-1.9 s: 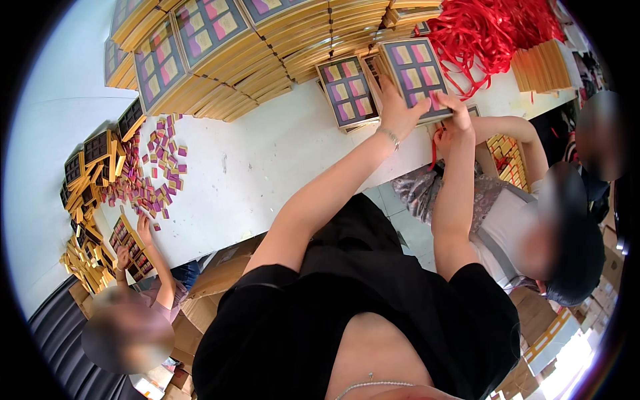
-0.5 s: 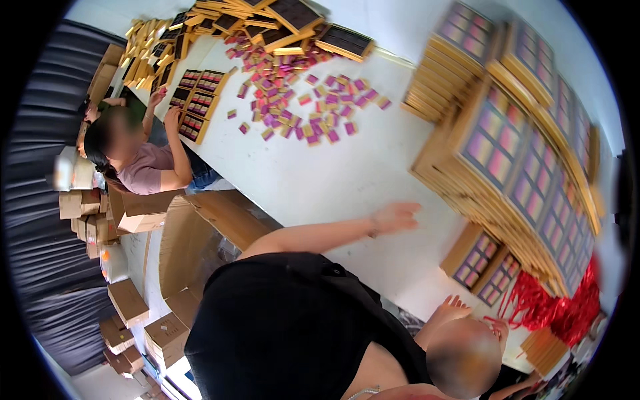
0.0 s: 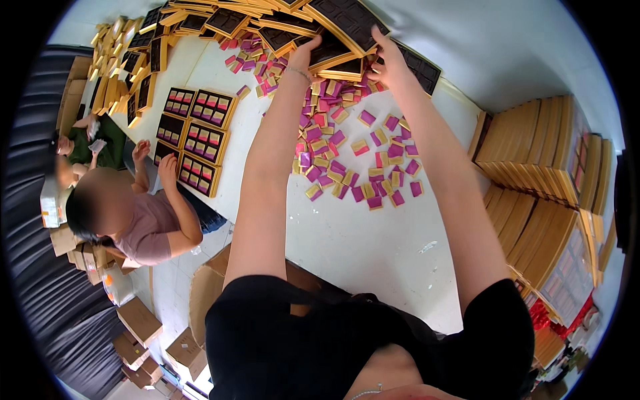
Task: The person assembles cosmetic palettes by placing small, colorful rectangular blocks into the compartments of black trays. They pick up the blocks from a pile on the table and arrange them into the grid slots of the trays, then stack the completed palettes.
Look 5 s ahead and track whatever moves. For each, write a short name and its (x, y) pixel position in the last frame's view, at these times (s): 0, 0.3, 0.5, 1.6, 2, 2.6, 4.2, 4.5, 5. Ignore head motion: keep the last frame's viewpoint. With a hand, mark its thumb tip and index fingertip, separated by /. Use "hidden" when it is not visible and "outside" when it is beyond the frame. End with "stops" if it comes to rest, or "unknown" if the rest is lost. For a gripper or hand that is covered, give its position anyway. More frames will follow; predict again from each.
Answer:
black tray with gold rim: (322, 50) (347, 83) (377, 217) (371, 273) (362, 270) stops
black tray with gold rim: (342, 68) (366, 108) (391, 238) (422, 278) (406, 248) (468, 273) stops
black tray with gold rim: (347, 20) (380, 54) (420, 196) (448, 297) (432, 280) (421, 303) stops
black tray with gold rim: hidden hidden hidden hidden (386, 114) (377, 156) (354, 230) (365, 229) (376, 233)
black tray with gold rim: (417, 68) (417, 68) (417, 68) (417, 68) (417, 68) (441, 211) (427, 237) (423, 240) (428, 244)
left hand: (318, 37)/(314, 44) (354, 91)/(337, 76) (379, 226)/(363, 185) (390, 290)/(410, 275) (393, 260)/(399, 237) (385, 160)/(398, 111) (365, 260)/(370, 236) (380, 265)/(385, 239) (389, 71)/(400, 54)
right hand: (369, 29)/(376, 40) (400, 72)/(405, 67) (435, 212)/(432, 197) (449, 308)/(448, 300) (441, 285)/(460, 276) (435, 222)/(462, 174) (426, 273)/(430, 255) (424, 270)/(433, 249) (442, 128)/(450, 87)

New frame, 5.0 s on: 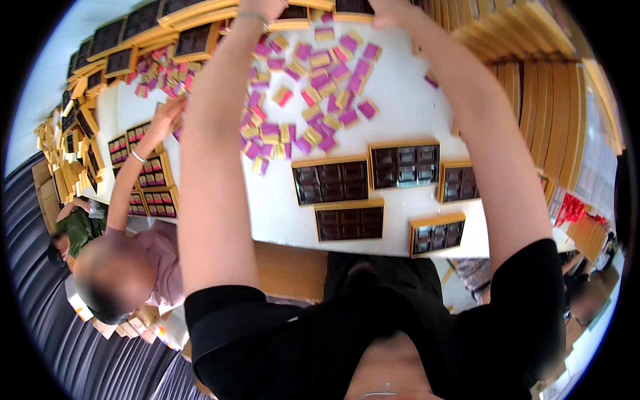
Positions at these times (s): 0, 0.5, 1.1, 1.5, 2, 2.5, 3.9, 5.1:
black tray with gold rim: (437, 234) (437, 234) (437, 234) (466, 218) stops
black tray with gold rim: (285, 14) (331, 185) (328, 176) (274, 212) stops
black tray with gold rim: (358, 8) (393, 239) (416, 204) stops
purple and gold block: hidden hidden hidden hidden hidden (352, 106) (366, 159) (362, 156)
purple and gold block: hidden hidden hidden hidden (376, 107) (388, 106) (392, 148) (396, 155)
left hand: (288, 6)/outside (325, 211)/(326, 195) (331, 200)/(341, 152) (277, 229)/(263, 192) (352, 116)/(349, 105) (351, 109)/(352, 99) (363, 172)/(368, 158) (317, 163)/(318, 144)
right hand: (377, 36)/outside (398, 264)/(401, 214) (427, 233)/(443, 206) (455, 226)/(471, 202) (379, 107)/(372, 95) (396, 98)/(388, 93) (388, 148)/(394, 131) (355, 127)/(346, 123)

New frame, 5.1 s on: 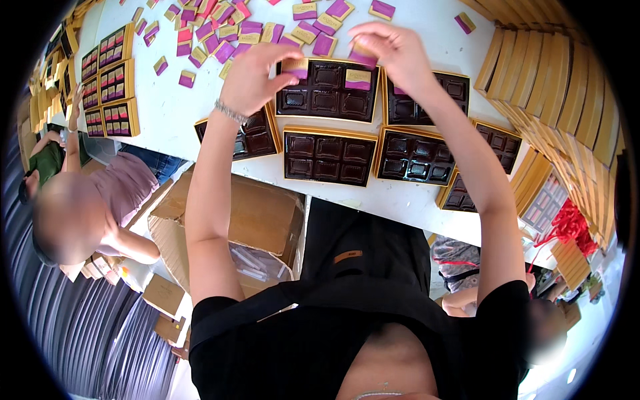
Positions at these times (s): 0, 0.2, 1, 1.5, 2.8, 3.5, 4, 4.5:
purple and gold block: (295, 68) (287, 81) (296, 71) hidden hidden (298, 70) stops
purple and gold block: (364, 54) (338, 62) (329, 70) stops
purple and gold block: (382, 10) (382, 10) (382, 10) (425, 36) (434, 89) stops
purple and gold block: hidden hidden hidden hidden hidden (459, 127) (482, 142) (489, 136)
purple and gold block: hidden hidden hidden hidden (451, 53) (507, 138) (510, 146) (503, 142)
left hand: (298, 76)/(303, 51) (285, 88)/(293, 66) (323, 129)/(308, 76) (342, 5)/(340, 1) outside (481, 125)/(479, 117) (502, 141)/(509, 127) (370, 20)/(368, 6)
right hand: (356, 39)/(346, 34) (336, 55)/(325, 47) (380, 35)/(377, 12) (427, 33)/(421, 31) (457, 72)/(455, 49) (508, 149)/(509, 135) (502, 150)/(514, 132) (485, 143)/(501, 132)

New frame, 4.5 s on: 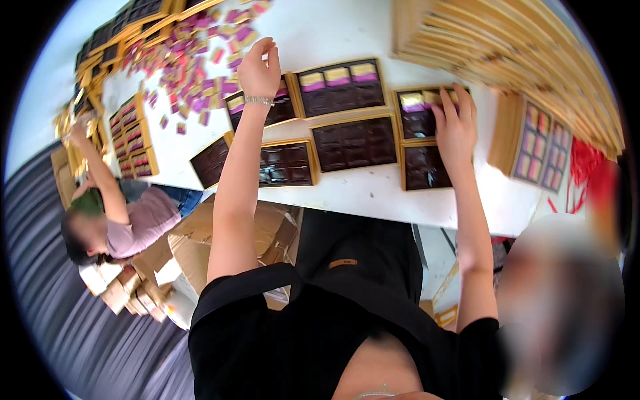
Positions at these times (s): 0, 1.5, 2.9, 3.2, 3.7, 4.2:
purple and gold block: hidden (225, 138) (209, 156) stops
purple and gold block: hidden hidden hidden hidden (218, 91) (300, 155)
left hand: (274, 50)/(271, 40) (209, 164)/(201, 158) (199, 171)/(193, 161) (218, 174)/(209, 163) (208, 152)/(192, 141) (224, 108)/(218, 99)
right hand: (433, 108)/(443, 87) (231, 141)/(226, 134) (233, 154)/(230, 141) (249, 179)/(235, 149) (213, 97)/(199, 94) (290, 157)/(302, 153)

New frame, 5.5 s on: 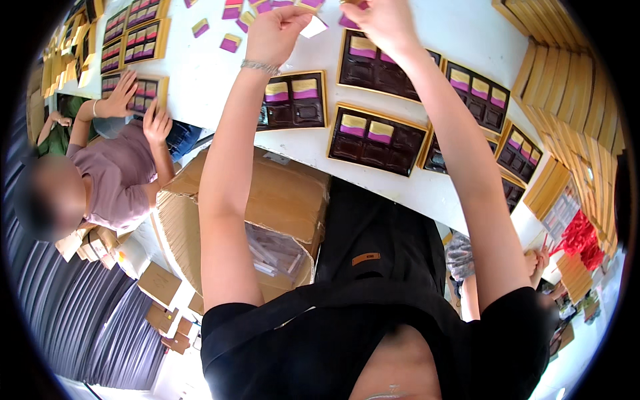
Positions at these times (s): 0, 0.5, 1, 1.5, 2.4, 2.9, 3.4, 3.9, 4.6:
purple and gold block: (313, 26) (406, 135) (403, 135) (406, 139) stops
purple and gold block: (351, 15) (444, 133) (440, 132) (445, 140) stops
purple and gold block: hidden hidden hidden (308, 1) (480, 166) (468, 143) (464, 147) stops
purple and gold block: hidden hidden hidden (348, 20) (503, 179) (484, 153) stops
purple and gold block: hidden hidden hidden hidden hidden hidden hidden outside (499, 181)
left hand: (308, 21)/(304, 15) (404, 130)/(406, 119) (401, 186)/(410, 135) (307, 4)/outside (480, 155)/(476, 155) (452, 143)/(469, 128) (441, 105)/(444, 60) outside (486, 192)/(499, 176)
right hand: (346, 6)/outside (434, 136)/(449, 126) (418, 163)/(438, 129) (349, 13)/(350, 10) (488, 175)/(489, 149) (483, 156)/(491, 150) (489, 115)/(498, 97) (384, 1)/outside (497, 187)/(509, 178)

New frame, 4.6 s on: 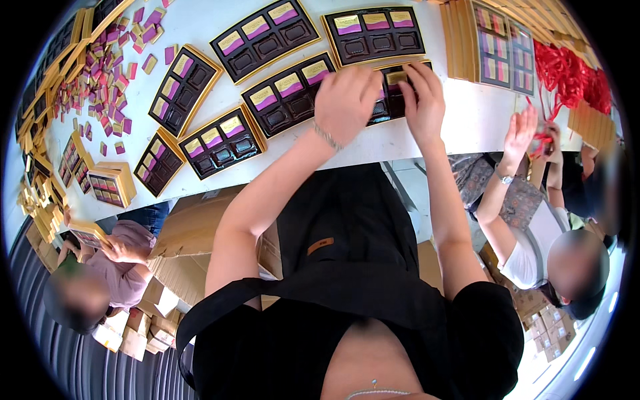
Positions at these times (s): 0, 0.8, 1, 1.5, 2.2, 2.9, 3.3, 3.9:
purple and gold block: (396, 80) hidden hidden hidden hidden (371, 85) (371, 85) hidden
purple and gold block: hidden hidden hidden (129, 70) (412, 77) (389, 85) (399, 83) hidden
purple and gold block: hidden (151, 32) (165, 34) (260, 23) (444, 71) (414, 84) (421, 83) hidden
left hand: (377, 104)/(375, 77) (148, 44)/(144, 37) (160, 48)/(150, 44) (137, 63)/(130, 70) (417, 83)/(412, 76) (411, 128)/(419, 116) (417, 132)/(422, 117) (127, 78)/(119, 79)
right hand: (397, 88)/(401, 68) (176, 33)/(168, 32) (172, 34)/(163, 33) (179, 39)/(174, 37) (449, 71)/(449, 59) (418, 81)/(421, 78) (426, 101)/(420, 79) (178, 0)/outside

